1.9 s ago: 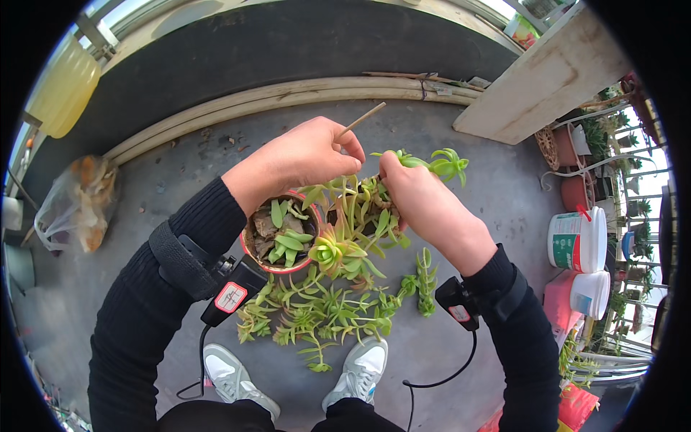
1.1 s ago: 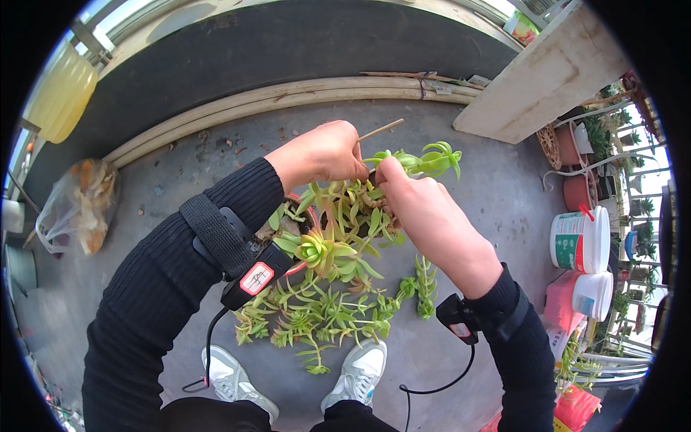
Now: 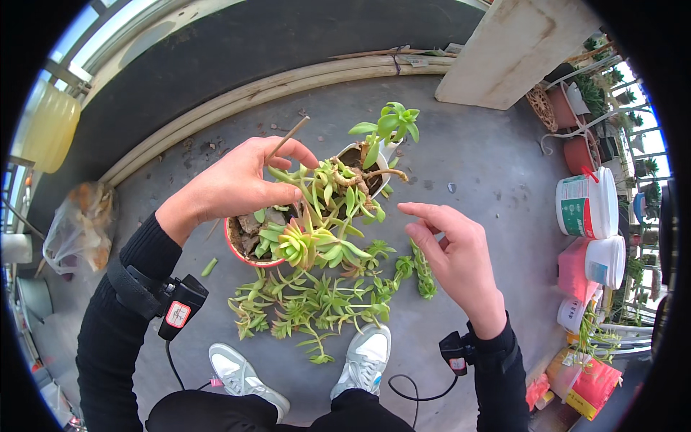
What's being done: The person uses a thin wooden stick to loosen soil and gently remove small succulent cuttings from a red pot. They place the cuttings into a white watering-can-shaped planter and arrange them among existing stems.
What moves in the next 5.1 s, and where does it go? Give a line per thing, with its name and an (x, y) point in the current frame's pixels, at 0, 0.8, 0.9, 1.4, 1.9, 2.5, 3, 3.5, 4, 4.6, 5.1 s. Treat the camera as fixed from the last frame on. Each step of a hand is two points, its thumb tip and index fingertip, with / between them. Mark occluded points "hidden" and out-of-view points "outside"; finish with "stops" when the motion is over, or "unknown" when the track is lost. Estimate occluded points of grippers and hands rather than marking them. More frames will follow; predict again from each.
thin wooden stick: (274, 151) (306, 143) (304, 143) (300, 152) (299, 148) (211, 234) (226, 300) (238, 295) (179, 240) (293, 202) (280, 172)
yellow-green succulent cutting: (320, 186) (323, 179) (322, 177) (322, 178) (318, 175) (250, 256) (255, 286) hidden hidden hidden hidden
left hand: (300, 196)/(308, 167) (306, 178)/(314, 167) (305, 173)/(314, 165) (306, 174)/(314, 167) (303, 163)/(311, 161) (244, 267)/(248, 241) (302, 321)/(309, 312) (315, 312)/(315, 309) (259, 229)/(265, 214) (291, 244)/(308, 183) (269, 176)/(285, 162)
right hand: (412, 225)/(404, 202) (351, 179)/(353, 172) (353, 180)/(353, 173) (354, 179)/(355, 170) (353, 181)/(354, 176) (356, 171)/(353, 159) (347, 193)/(341, 182) (343, 183)/(340, 177) (351, 182)/(343, 174) (369, 237)/(380, 202) (370, 215)/(373, 186)

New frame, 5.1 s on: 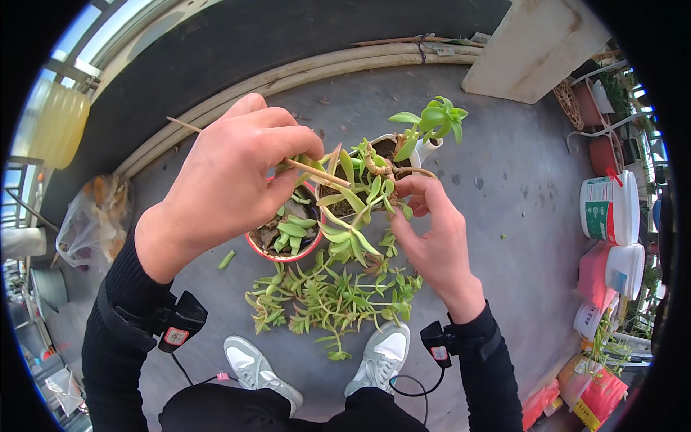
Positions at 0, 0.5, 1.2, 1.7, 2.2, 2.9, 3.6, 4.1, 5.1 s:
thin wooden stick: (300, 166) (276, 164) (199, 173) (218, 184) (222, 185) (194, 172) (272, 200) (271, 196) (322, 101)
long-stemmed green rosette cutting: (351, 237) (351, 237) (351, 237) (351, 237) (352, 234) (343, 255) stops
left hand: (289, 170)/(306, 155) (281, 190)/(300, 159) (236, 179)/(253, 156) (266, 201)/(278, 158) (269, 200)/(276, 165) (241, 178)/(251, 148) (297, 197)/(303, 155) (307, 187)/(312, 159) (374, 175)/(387, 171)
right hand: (397, 212)/(401, 182) (402, 209)/(412, 180) (421, 236)/(438, 197) (382, 264)/(393, 220) (385, 217)/(373, 181) (421, 269)/(413, 254) (381, 198)/(394, 192) (398, 198)/(412, 172) (388, 205)/(391, 192)

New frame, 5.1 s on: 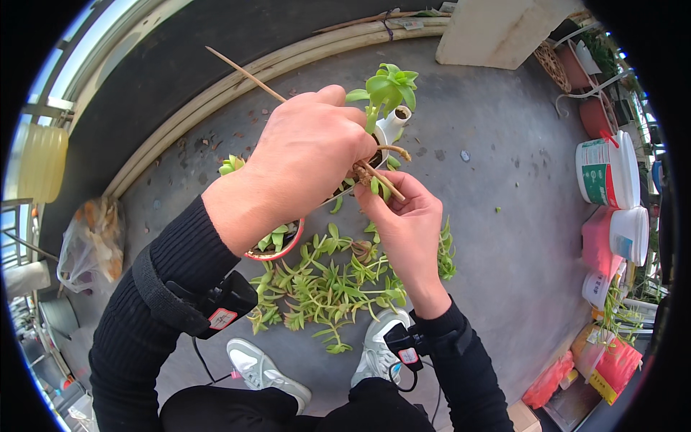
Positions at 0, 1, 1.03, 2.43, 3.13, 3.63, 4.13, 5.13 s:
thin wooden stick: (275, 95) (277, 99) (277, 104) (273, 96) (280, 92) (280, 97) (202, 132) (243, 128)
left hand: (341, 161)/(353, 155) (319, 185)/(348, 175) (318, 188)/(350, 177) (308, 179)/(331, 169) (312, 183)/(332, 168) (318, 186)/(346, 171) (282, 189)/(291, 175) (313, 203)/(322, 172)
right hand: (360, 190)/(363, 176) (379, 183)/(385, 173) (369, 178)/(377, 168) (344, 185)/(352, 170) (368, 191)/(374, 187) (389, 208)/(384, 181) (391, 188)/(384, 180) (366, 178)/(360, 171)

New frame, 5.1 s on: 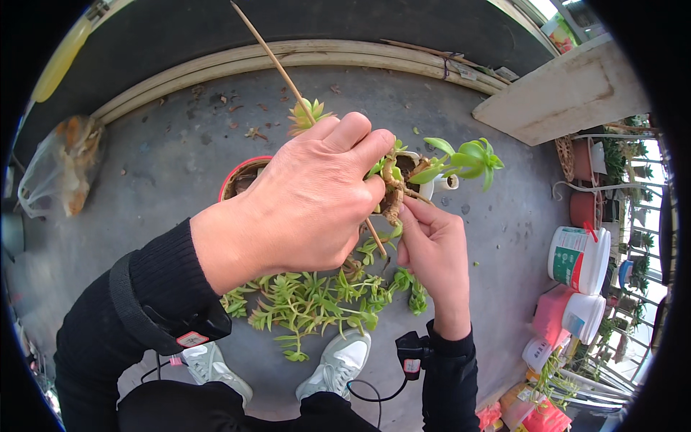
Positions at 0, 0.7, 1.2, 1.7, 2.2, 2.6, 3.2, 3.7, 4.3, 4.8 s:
thin wooden stick: (302, 106) (304, 118) (297, 116) (297, 112) (297, 111) (297, 116) (292, 120) (290, 125) (288, 121) (286, 108)
left hand: (346, 215)/(368, 187) (344, 210)/(369, 187) (351, 209)/(363, 187) (338, 215)/(359, 186) (332, 213)/(353, 185) (340, 217)/(361, 187) (331, 218)/(348, 188) (331, 224)/(362, 187) (325, 222)/(345, 190) (323, 201)/(333, 176)
right hand: (397, 206)/(388, 195) (390, 198)/(377, 199) (391, 200)/(378, 201) (388, 195)/(373, 194) (388, 195)/(375, 191) (387, 196)/(374, 192) (389, 196)/(379, 201) (391, 194)/(373, 191) (389, 202)/(379, 199) (384, 216)/(372, 194)

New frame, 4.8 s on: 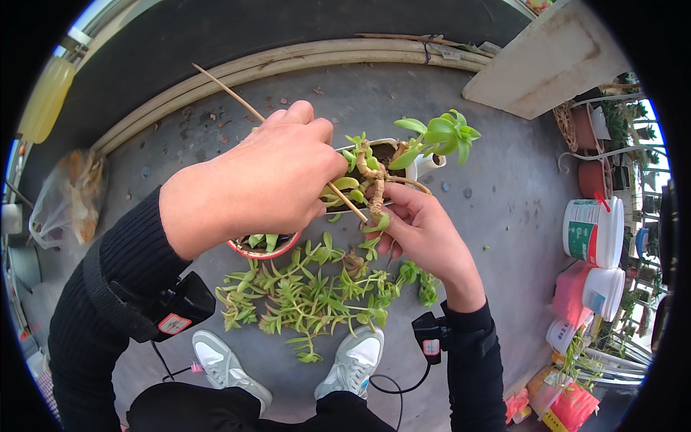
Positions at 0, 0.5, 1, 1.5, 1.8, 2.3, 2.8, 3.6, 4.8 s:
thin wooden stick: (260, 118) (365, 164) (377, 171) (367, 161) (353, 167) (271, 77) (295, 238) (296, 224) (297, 224)
left hand: (308, 201)/(315, 176) (327, 174)/(326, 159) (323, 182)/(312, 173) (334, 168)/(337, 155) (329, 165)/(334, 154) (320, 168)/(344, 150) (305, 221)/(311, 194) (309, 230)/(315, 199) (310, 229)/(311, 217)
right hand: (374, 209)/(361, 188) (388, 225)/(378, 187) (395, 238)/(384, 203) (379, 215)/(368, 203) (386, 215)/(374, 196) (333, 256)/(352, 206) (336, 234)/(358, 210) (331, 238)/(339, 206) (324, 231)/(325, 222)

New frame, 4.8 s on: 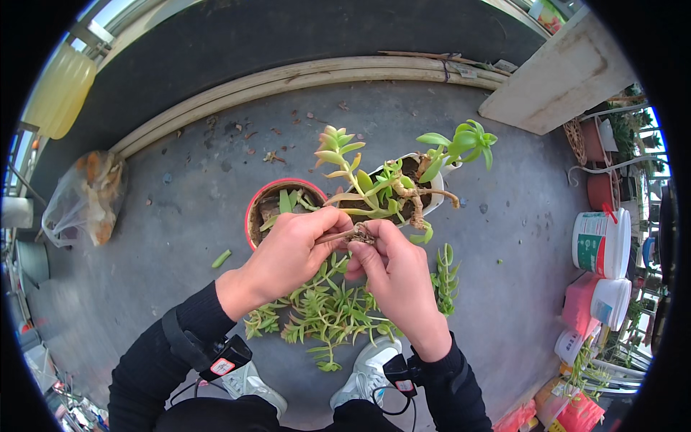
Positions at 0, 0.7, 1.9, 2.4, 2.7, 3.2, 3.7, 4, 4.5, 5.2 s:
thin wooden stick: (329, 238) (275, 256) (341, 199) (352, 247) (342, 214) (263, 161) (274, 146) (246, 190) (266, 158) (292, 96)
clump of dried brown plant debris: (362, 233) (294, 255) hidden hidden hidden hidden hidden hidden hidden hidden
left hand: (343, 242)/(343, 231) (280, 258)/(282, 254) (350, 186)/(383, 154) (367, 213)/(408, 178) (365, 201)/(393, 140) (303, 174)/(306, 175) (312, 98)/(334, 125) (338, 218)/(345, 163) (336, 172)/(343, 192) (358, 103)/(343, 99)
right hand: (355, 245)/(356, 236) (293, 262)/(288, 253) (469, 233)/(464, 215) (442, 212)/(444, 199) (439, 214)/(447, 192) (483, 200)/(486, 188) (471, 191)/(472, 171) (472, 207)/(473, 188) (461, 179)/(463, 159) (432, 218)/(440, 207)

